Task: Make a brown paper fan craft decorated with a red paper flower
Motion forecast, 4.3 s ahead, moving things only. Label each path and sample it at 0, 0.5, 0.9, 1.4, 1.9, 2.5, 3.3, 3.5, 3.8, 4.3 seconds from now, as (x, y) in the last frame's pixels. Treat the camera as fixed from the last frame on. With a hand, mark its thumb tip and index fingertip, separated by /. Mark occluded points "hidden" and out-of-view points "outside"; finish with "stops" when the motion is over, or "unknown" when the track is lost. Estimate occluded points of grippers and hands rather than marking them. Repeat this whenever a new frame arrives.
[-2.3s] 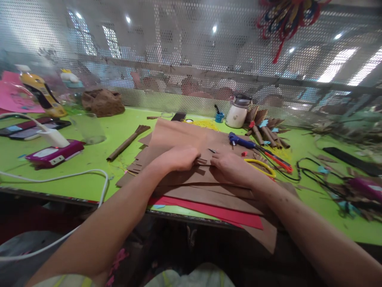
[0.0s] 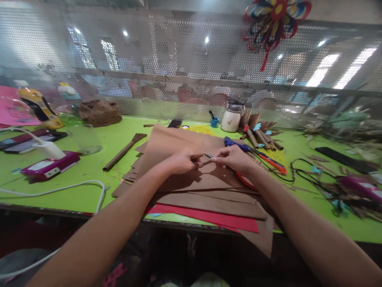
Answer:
accordion-pleated brown paper strip: (207, 162) (208, 163) (210, 157) (207, 163) (211, 161) (215, 149) (212, 156) (202, 160) (202, 168) (204, 170)
folded brown paper pleat bundle: (197, 156) (196, 155) (194, 152) (197, 156) (198, 155) (193, 148) (190, 146) (196, 148) (198, 160) (199, 165)
left hand: (203, 166)/(202, 170) (202, 166)/(201, 169) (202, 164)/(199, 166) (204, 166)/(202, 169) (205, 165)/(204, 169) (207, 157)/(206, 163) (206, 154)/(207, 157) (207, 158)/(207, 157) (204, 173)/(202, 173) (203, 173)/(200, 174)
right hand: (211, 161)/(213, 165) (215, 160)/(219, 165) (219, 150)/(219, 157) (210, 162)/(208, 162) (218, 158)/(219, 162) (224, 155)/(214, 142) (213, 159)/(212, 163) (208, 167)/(207, 171) (205, 173)/(204, 175) (206, 173)/(204, 176)

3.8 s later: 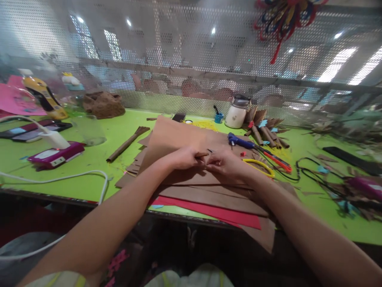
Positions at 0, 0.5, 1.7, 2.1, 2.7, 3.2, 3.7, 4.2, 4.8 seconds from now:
accordion-pleated brown paper strip: (205, 163) (206, 165) (207, 167) (208, 166) (213, 153) (219, 144) (216, 149) (216, 152) (216, 153)
folded brown paper pleat bundle: (201, 155) (202, 160) hidden hidden (198, 152) (199, 143) (198, 143) (201, 144) (203, 146)
left hand: (207, 167)/(204, 168) (205, 168)/(202, 169) (201, 167)/(199, 169) (200, 167)/(198, 169) (199, 160)/(199, 163) (214, 154)/(211, 155) (213, 154)/(213, 157) (216, 157)/(216, 159) (222, 154)/(216, 162)
right hand: (208, 168)/(206, 170) (208, 168)/(207, 171) (216, 170)/(219, 173) (217, 171)/(218, 172) (231, 146)/(227, 145) (217, 148)/(214, 148) (220, 142)/(219, 143) (219, 141)/(220, 144) (218, 142)/(220, 146)

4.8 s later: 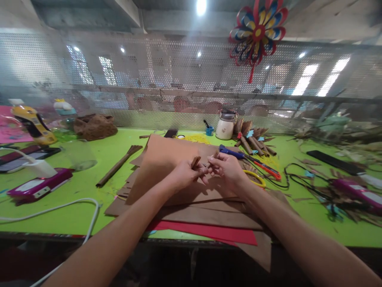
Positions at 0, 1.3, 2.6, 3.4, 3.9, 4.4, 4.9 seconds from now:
accordion-pleated brown paper strip: (208, 169) (209, 168) (206, 159) (206, 157) (207, 156) (206, 156) (209, 154)
folded brown paper pleat bundle: (195, 163) (197, 163) (191, 159) (194, 164) (192, 162) (188, 158) (193, 165)
left hand: (213, 170)/(209, 178) (215, 170)/(207, 175) (206, 162)/(203, 171) (203, 164)/(201, 169) (202, 160)/(201, 169) (199, 157)/(200, 168) (198, 164)/(201, 158)
right hand: (208, 158)/(211, 162) (208, 157)/(211, 156) (223, 144)/(220, 148) (218, 149)/(215, 152) (217, 150)/(212, 149) (215, 154)/(211, 149) (215, 156)/(212, 149)

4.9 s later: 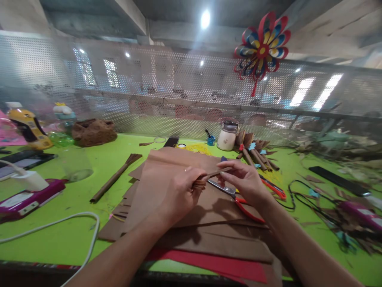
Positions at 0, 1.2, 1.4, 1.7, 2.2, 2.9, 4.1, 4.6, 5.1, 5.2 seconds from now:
accordion-pleated brown paper strip: (215, 173) (214, 175) (215, 176) (218, 175) (213, 183) (213, 181) (212, 182) (211, 179) stops
folded brown paper pleat bundle: (199, 184) (204, 190) (202, 188) (197, 180) (198, 180) (196, 177) stops
left hand: (204, 184)/(208, 177) (206, 186)/(210, 179) (208, 186)/(209, 179) (210, 183)/(212, 179) (219, 189)/(215, 195) (214, 184)/(216, 193) (214, 184)/(214, 194) (205, 179)/(204, 185) stops
right hand: (223, 176)/(219, 167) (226, 172)/(221, 168) (225, 174)/(220, 168) (223, 174)/(218, 163) (220, 178)/(215, 165) (222, 178)/(214, 163) (220, 178)/(223, 180) stops

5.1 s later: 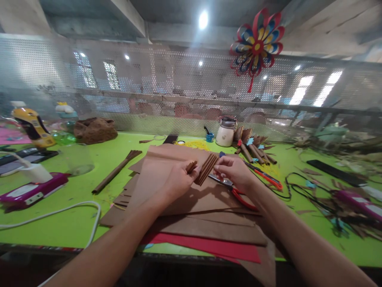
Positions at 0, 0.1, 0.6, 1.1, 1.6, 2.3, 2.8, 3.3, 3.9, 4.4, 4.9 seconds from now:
accordion-pleated brown paper strip: (207, 169) (207, 169) (207, 171) (207, 171) (213, 173) (209, 172) (208, 173) stops
left hand: (201, 169)/(200, 174) (203, 169)/(201, 174) (203, 171)/(209, 179) (205, 173)/(209, 182) (209, 176)/(208, 182) (201, 175)/(203, 183) (205, 173)/(205, 180) (206, 173)/(202, 180) (205, 172)/(201, 179) (205, 171)/(202, 178) (207, 173)/(206, 178)
right hand: (213, 168)/(218, 170) (213, 167)/(218, 169) (216, 168)/(216, 168) (217, 168)/(216, 168) (220, 169)/(217, 169) (221, 159)/(217, 166) (215, 167)/(214, 170) (213, 171)/(209, 168) (215, 171)/(211, 170) (215, 171)/(213, 172) (214, 171)/(213, 173)

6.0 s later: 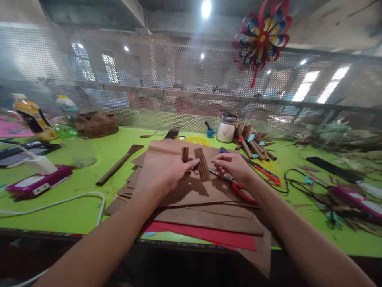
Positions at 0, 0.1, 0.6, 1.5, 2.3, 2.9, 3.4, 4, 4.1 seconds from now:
accordion-pleated brown paper strip: (202, 164) (199, 160) (193, 154) (183, 143) (187, 145) stops
folded brown paper pleat bundle: (185, 155) (181, 152) (173, 150) (162, 145) (167, 145) stops
scissors with red and yellow handles: (232, 181) (232, 181) (229, 180) (218, 172) stops
left hand: (201, 161)/(199, 166) (197, 157)/(195, 161) (190, 152)/(190, 155) (182, 142)/(182, 147) (187, 144)/(185, 147) (185, 143)/(183, 148) (187, 145)/(185, 151) stops
right hand: (214, 163)/(213, 165) (213, 161)/(215, 164) (241, 188)/(232, 177) (217, 185)/(217, 174) stops

